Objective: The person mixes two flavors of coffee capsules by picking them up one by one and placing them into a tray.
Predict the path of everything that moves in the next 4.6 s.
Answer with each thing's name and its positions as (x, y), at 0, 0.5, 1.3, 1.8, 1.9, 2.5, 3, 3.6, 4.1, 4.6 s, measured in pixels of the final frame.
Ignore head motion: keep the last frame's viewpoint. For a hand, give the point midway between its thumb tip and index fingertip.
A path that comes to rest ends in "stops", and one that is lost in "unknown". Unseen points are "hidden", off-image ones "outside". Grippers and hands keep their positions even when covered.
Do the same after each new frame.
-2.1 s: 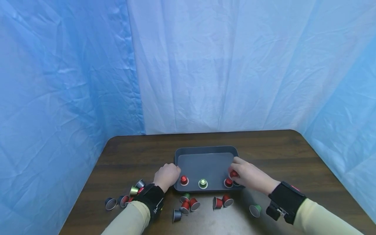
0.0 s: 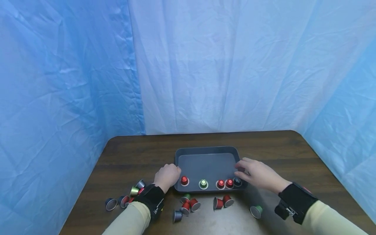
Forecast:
green coffee capsule: (256, 211) (256, 211) (256, 211) (255, 208) (254, 208) (254, 205) (251, 203) (246, 194) (238, 185) (230, 181)
right hand: (233, 172) (244, 188) (249, 206) (249, 210) (248, 210) (248, 207) (246, 205) (240, 196) (233, 187) (227, 182)

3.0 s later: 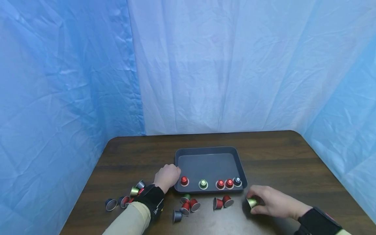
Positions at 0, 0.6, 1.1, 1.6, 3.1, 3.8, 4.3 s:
green coffee capsule: (251, 203) (246, 194) (238, 185) (230, 181) (211, 184) stops
right hand: (245, 205) (240, 196) (233, 187) (226, 182) (209, 184) (208, 183) (215, 177)

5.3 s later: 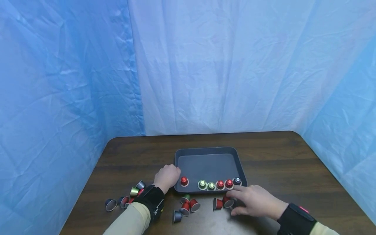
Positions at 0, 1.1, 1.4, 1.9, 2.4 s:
right hand: (226, 204) (220, 207) stops

